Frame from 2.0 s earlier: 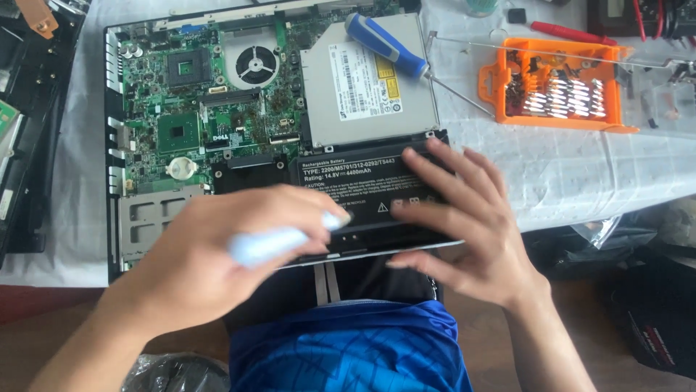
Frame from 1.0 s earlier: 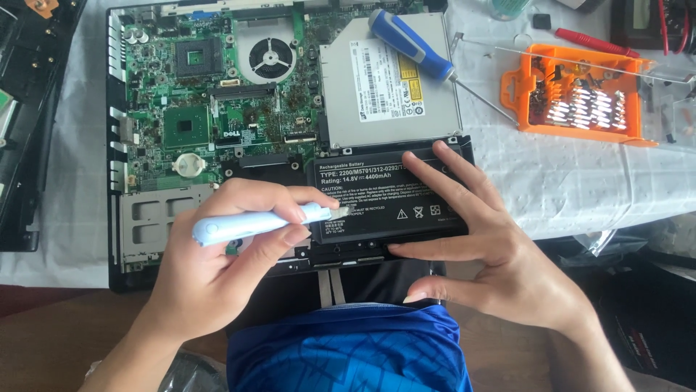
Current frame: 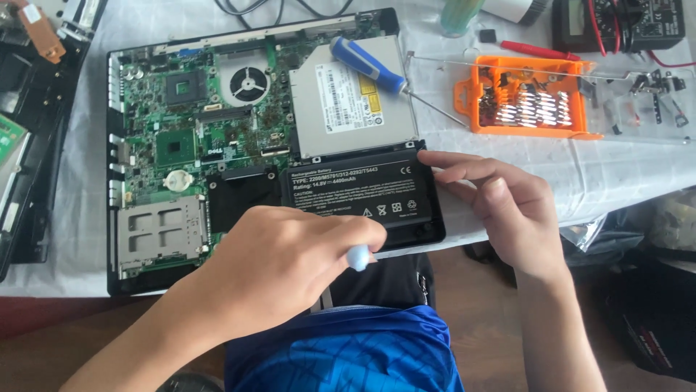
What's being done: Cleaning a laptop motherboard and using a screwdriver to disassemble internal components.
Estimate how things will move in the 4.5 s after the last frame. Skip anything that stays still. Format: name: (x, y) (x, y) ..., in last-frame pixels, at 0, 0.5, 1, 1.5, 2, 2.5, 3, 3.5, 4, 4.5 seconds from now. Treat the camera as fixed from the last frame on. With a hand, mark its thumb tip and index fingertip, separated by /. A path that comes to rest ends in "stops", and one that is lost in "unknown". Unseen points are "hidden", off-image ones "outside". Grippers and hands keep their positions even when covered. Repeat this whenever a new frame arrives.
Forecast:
light blue pen-shaped cleaning brush: (360, 257) (430, 241) (361, 233) (436, 222) (122, 226) (68, 285) (129, 291) (99, 299) (81, 324) (161, 310)
left hand: (364, 248)/(364, 249) (430, 242)/(428, 235) (372, 241)/(367, 242) (434, 231)/(429, 224) (156, 231)/(150, 217) (107, 288)/(100, 262) (161, 283)/(140, 276) (142, 295)/(117, 284) (120, 314)/(94, 312) (175, 306)/(179, 302)
right hand: (487, 183)/(442, 181) (501, 174)/(445, 176) (488, 178)/(442, 175) (476, 182)/(439, 175) (421, 217)/(419, 217) (356, 195)/(350, 193) (334, 200)/(332, 193) (329, 259)/(314, 192) (342, 200)/(339, 194) (343, 196)/(338, 193)

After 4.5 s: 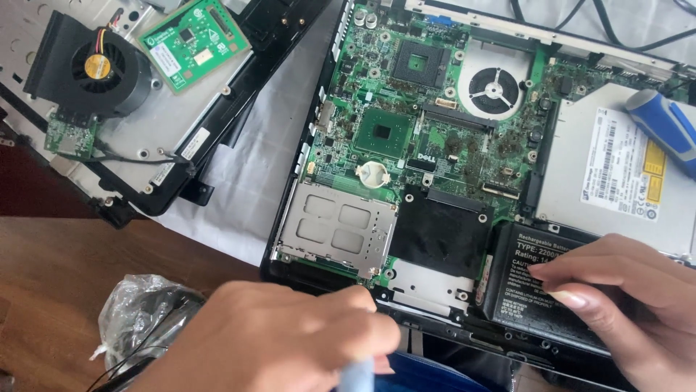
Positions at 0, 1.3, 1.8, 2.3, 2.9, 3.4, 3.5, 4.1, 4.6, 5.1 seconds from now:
light blue pen-shaped cleaning brush: (359, 368) (367, 306) (389, 310) (370, 314) (316, 218) (292, 235) (276, 217) (268, 202) (274, 199) (269, 194)
left hand: (393, 384)/(374, 360) (379, 330)/(387, 331) outside/(450, 321) outside/(399, 323) (293, 235)/(366, 224) (267, 246)/(335, 245) (243, 239)/(318, 222) (220, 225)/(308, 205) (226, 216)/(309, 200) (246, 214)/(304, 213)

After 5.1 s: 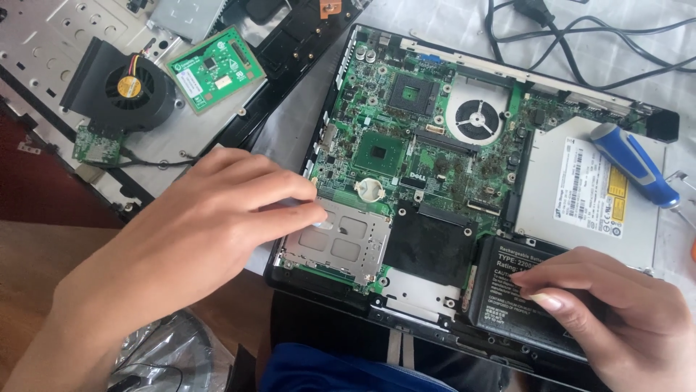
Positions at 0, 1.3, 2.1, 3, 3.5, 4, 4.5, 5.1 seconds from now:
light blue pen-shaped cleaning brush: (277, 206) (273, 242) (299, 236) (335, 195) (395, 209) (424, 263) (390, 314) (370, 305)
left hand: (255, 224)/(308, 224) (279, 258)/(305, 242) (287, 242)/(330, 250) (357, 225)/(327, 139) (371, 244)/(429, 167) (377, 261)/(437, 240) (339, 295)/(393, 287) (313, 254)/(329, 255)
right hand: (540, 294)/(523, 285) (538, 297)/(521, 289) (538, 294)/(521, 286) (540, 295)/(523, 285) (542, 297)/(523, 289) (542, 300)/(525, 290) (527, 306)/(514, 287) (391, 377)/(380, 316)

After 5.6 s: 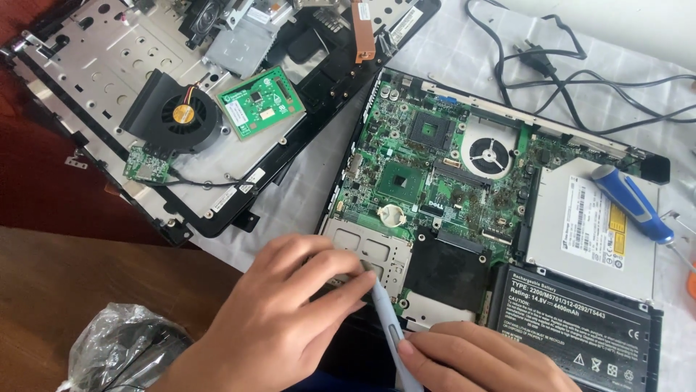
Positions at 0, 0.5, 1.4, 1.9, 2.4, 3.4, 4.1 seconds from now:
light blue pen-shaped cleaning brush: (391, 330) (390, 329) (331, 296) (209, 277) (326, 297) (297, 282) (320, 281)
left hand: (357, 297)/(369, 279) (367, 317)/(379, 289) (360, 277)/(358, 271) (272, 250)/(236, 234) (363, 280)/(347, 280) (346, 278)/(332, 267) (351, 269)/(337, 274)
right hand: outside/(392, 349) outside/(384, 362) (443, 328)/(432, 274) (462, 269)/(453, 242) (455, 272)/(447, 245) stops

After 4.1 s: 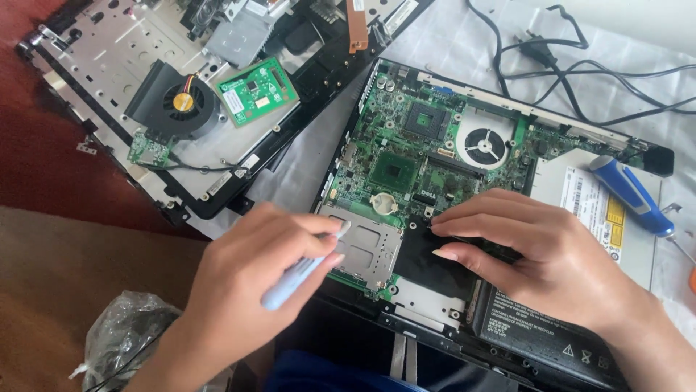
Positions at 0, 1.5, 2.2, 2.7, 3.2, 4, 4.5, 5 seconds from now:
light blue pen-shaped cleaning brush: (307, 266) (289, 212) (271, 260) (282, 247) (287, 237) (332, 215) (394, 269) (383, 290)
left hand: (338, 256)/(323, 260) (326, 237)/(318, 230) (303, 276)/(295, 259) (297, 257)/(318, 252) (253, 252)/(318, 253) (336, 239)/(348, 201) (361, 265)/(378, 259) (319, 268)/(333, 241)
right hand: (446, 261)/(434, 235) (447, 264)/(434, 239) (445, 263)/(433, 240) (444, 262)/(431, 240) (445, 262)/(433, 240) (443, 264)/(430, 241) (442, 263)/(431, 243) (382, 310)/(368, 267)

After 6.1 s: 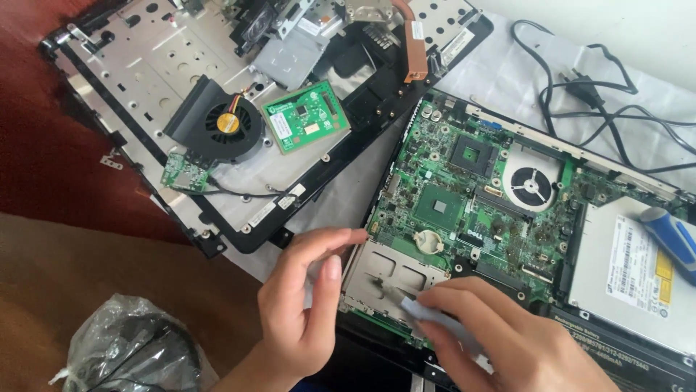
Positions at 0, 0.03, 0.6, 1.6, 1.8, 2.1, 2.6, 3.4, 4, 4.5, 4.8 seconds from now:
light blue pen-shaped cleaning brush: (433, 318) (431, 317) (411, 315) (450, 310) (467, 311) (467, 300) (456, 291) (322, 348) (317, 361) (372, 377) (378, 366)
left hand: (332, 266)/(347, 236) (332, 267)/(348, 237) (330, 266)/(347, 238) (335, 265)/(353, 240) (352, 279)/(374, 266) (403, 308)/(408, 305) (409, 313)/(417, 287) (367, 349)/(355, 345) (336, 351)/(337, 358) (365, 362)/(383, 375) (401, 375)/(389, 365)
right hand: (425, 328)/(414, 301) (425, 326)/(412, 300) (416, 314)/(381, 289) (440, 323)/(397, 293) (451, 332)/(416, 304) (437, 328)/(430, 287) (425, 319)/(440, 291) (546, 231)/(543, 191) (551, 209)/(549, 192) (546, 217)/(537, 205) (542, 218)/(534, 210)

